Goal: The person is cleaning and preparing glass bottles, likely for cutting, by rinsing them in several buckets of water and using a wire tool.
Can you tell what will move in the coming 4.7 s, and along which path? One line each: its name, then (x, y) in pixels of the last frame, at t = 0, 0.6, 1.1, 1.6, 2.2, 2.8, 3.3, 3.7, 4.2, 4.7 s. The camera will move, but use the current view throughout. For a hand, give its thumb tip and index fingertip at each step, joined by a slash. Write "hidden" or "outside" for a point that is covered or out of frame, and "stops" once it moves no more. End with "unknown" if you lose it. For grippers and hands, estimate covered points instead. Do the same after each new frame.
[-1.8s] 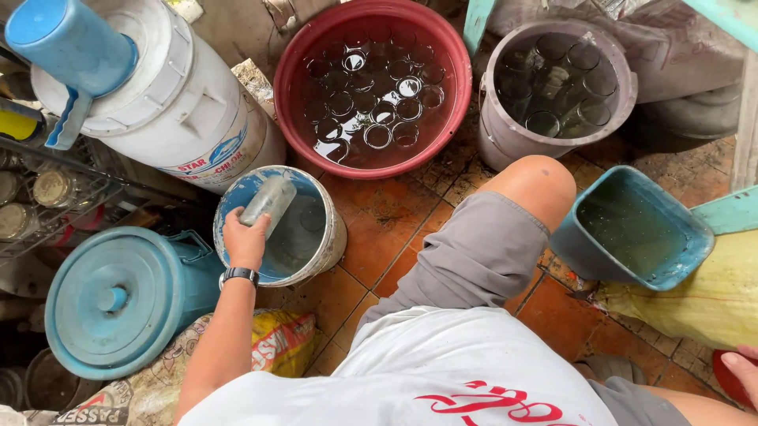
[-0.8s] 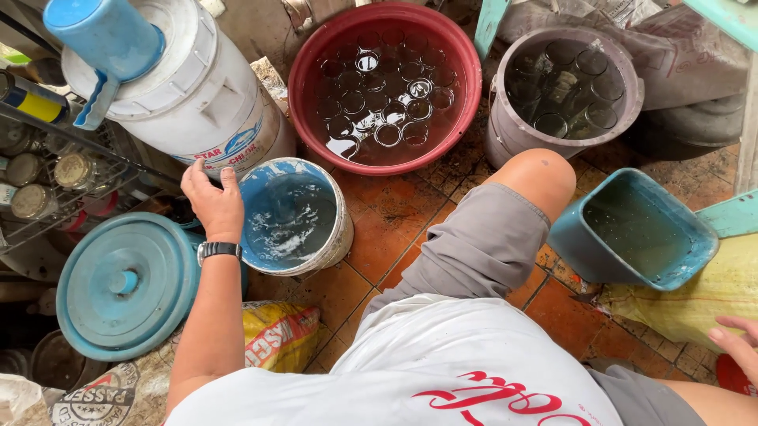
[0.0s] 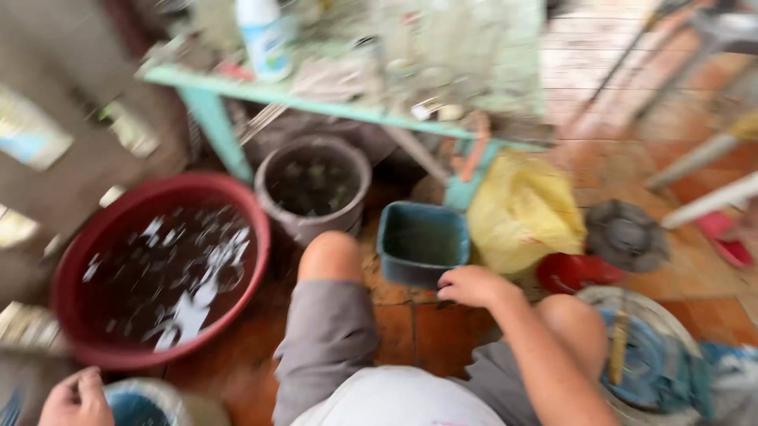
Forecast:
yellow sack of glass scraps: (523, 213) (523, 213) (528, 213) (512, 208) (525, 191) (557, 176) (540, 190) (540, 190) (541, 192) (530, 192)
left hand: (92, 368)/(96, 365) (394, 215)/(394, 214) (408, 214)/(405, 205) (406, 202)/(394, 201) (406, 200)/(397, 197) (406, 204)/(395, 200) (413, 207)/(403, 202) (444, 215)/(443, 204) (529, 216)/(534, 209) (507, 231)/(519, 220)
right hand: (443, 293)/(443, 290) (494, 262)/(497, 274) (601, 203)/(601, 199) (567, 198)/(558, 205) (557, 138)/(556, 148) (644, 133)/(637, 137) (582, 226)/(580, 231) (594, 227)/(586, 227) (593, 221)/(598, 210) (584, 210)/(585, 204)

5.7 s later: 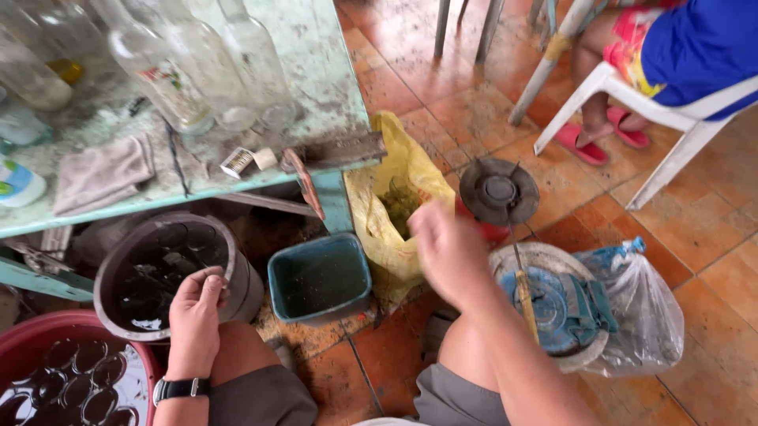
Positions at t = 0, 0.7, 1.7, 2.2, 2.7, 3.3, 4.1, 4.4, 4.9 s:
clear glass bottle with label: (160, 77) (160, 77) (160, 77) (154, 73) (151, 80) (373, 120) (374, 130) (361, 132) (361, 132)
left hand: (215, 277)/(220, 270) (181, 300)/(186, 325) (158, 88)/(106, 69) (176, 75)/(123, 48) (195, 91)/(136, 32) (375, 144)/(386, 85) (365, 140)/(372, 100) (269, 226)/(264, 236) (227, 353)/(234, 350)
right hand: (419, 223)/(417, 233) (356, 349)/(366, 346) (344, 328)/(355, 321) (345, 325)/(356, 318) (351, 335)/(365, 327) (353, 331)/(367, 324) (361, 332)/(372, 326) (365, 333)/(368, 319) (353, 337)/(354, 322)

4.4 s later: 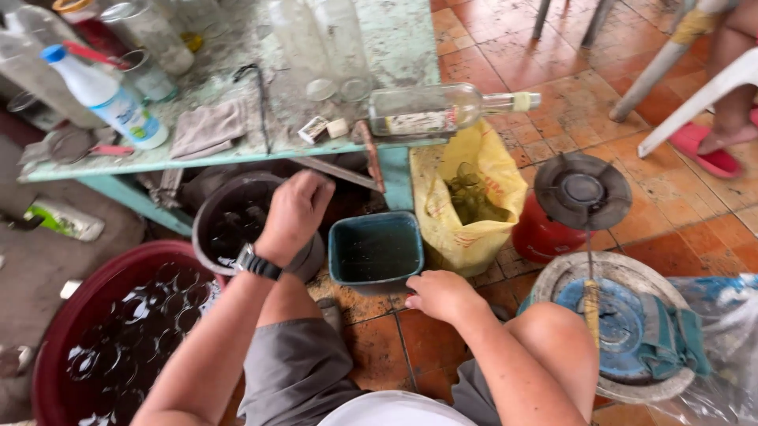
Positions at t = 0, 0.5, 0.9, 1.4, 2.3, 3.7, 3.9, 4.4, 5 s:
black twisted wire hook: (262, 104) (262, 104) (262, 104) (262, 104) (262, 104) hidden (204, 135) outside outside
left hand: (331, 186)/(326, 195) (282, 290)/(289, 289) (233, 307)/(251, 305) (228, 309)/(251, 304) (239, 305)/(256, 308) unknown
right hand: (407, 304)/(413, 292) (396, 306)/(400, 293) (404, 290)/(410, 279) (466, 258)/(472, 258) (446, 271)/(461, 275) (401, 291)/(408, 286) (399, 297)/(408, 291) (398, 312)/(402, 299) (405, 304)/(414, 293)

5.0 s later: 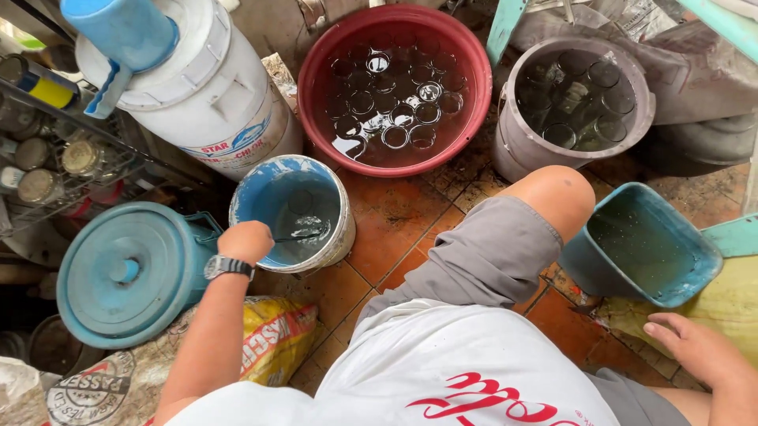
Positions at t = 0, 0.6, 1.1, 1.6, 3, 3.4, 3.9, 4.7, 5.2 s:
black twisted wire hook: (298, 238) (316, 232) (320, 223) (317, 220) (269, 216) (275, 184) (569, 138) (735, 298) (714, 289)
left hand: (261, 240)/(262, 251) (292, 237)/(298, 246) (297, 230)/(302, 238) (289, 230)/(295, 239) (219, 223)/(229, 234) (238, 191)/(235, 198) (485, 147)/(496, 136) (674, 314)/(674, 311) (749, 204)/(743, 178)
right hand: (643, 323)/(650, 321) (644, 337)/(649, 337) (640, 332)/(646, 333) (641, 333)/(648, 333) (646, 334)/(652, 333) (649, 332)/(650, 330) (733, 323)/(719, 321) (659, 293)/(640, 299) (672, 320)/(670, 325)

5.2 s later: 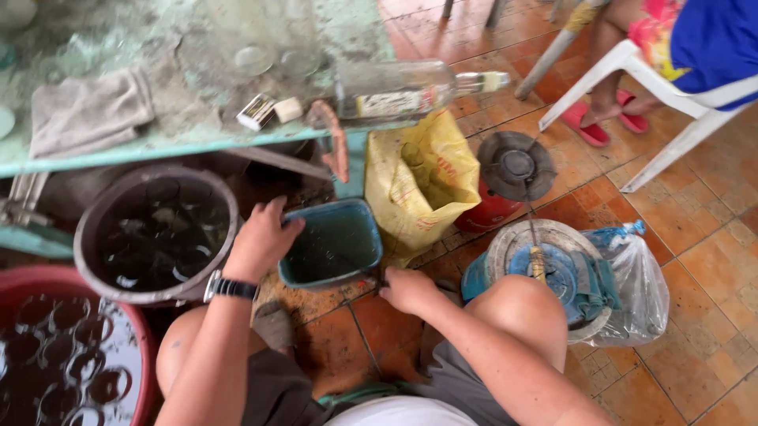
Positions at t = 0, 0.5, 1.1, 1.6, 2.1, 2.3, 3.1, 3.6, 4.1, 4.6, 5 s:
black twisted wire hook: (361, 271) (364, 248) (343, 239) hidden hidden hidden (323, 240) (353, 231) (201, 97) (149, 53) (176, 86)
left hand: (301, 222)/(283, 205) (254, 195)/(228, 176) (230, 202)/(210, 189) (226, 206)/(204, 192) (229, 206)/(206, 193) (227, 205)/(205, 192) (218, 206)/(197, 192) (207, 220)/(190, 205) (200, 213)/(180, 198) (209, 212)/(186, 197) (212, 215)/(191, 201)
right hand: (384, 291)/(390, 287) (403, 263)/(403, 255) (347, 243)/(352, 239) (316, 261)/(325, 262) (339, 262)/(343, 256) (317, 264)/(326, 263) (356, 264)/(365, 260) (398, 277)/(402, 268) (258, 163)/(260, 150) (177, 118)/(189, 102) (142, 139)/(150, 108)

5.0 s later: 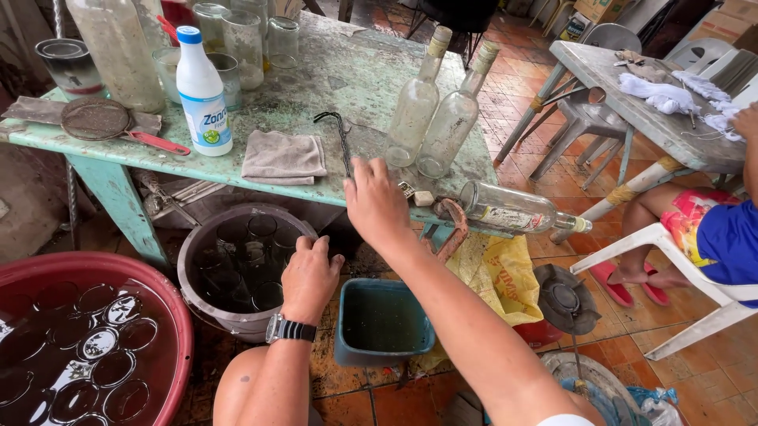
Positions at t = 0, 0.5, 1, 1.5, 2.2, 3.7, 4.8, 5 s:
grey cloth rag: (284, 157) (284, 157) (284, 157) (284, 157) (284, 157) (433, 331) (422, 367) (443, 365)
left hand: (341, 257)/(325, 241) (357, 265)/(335, 281) (341, 300)/(330, 306) (384, 297)/(380, 300) (416, 300)/(396, 299) (456, 369)/(447, 365) (442, 362)/(441, 346) (481, 407)/(472, 374)
right hand: (347, 188)/(355, 169) (454, 381)/(469, 378) (473, 363)/(478, 366) (467, 359)/(477, 373) (458, 374)/(459, 371) (483, 340)/(444, 368) (492, 359)/(457, 372) (474, 365)/(446, 369)

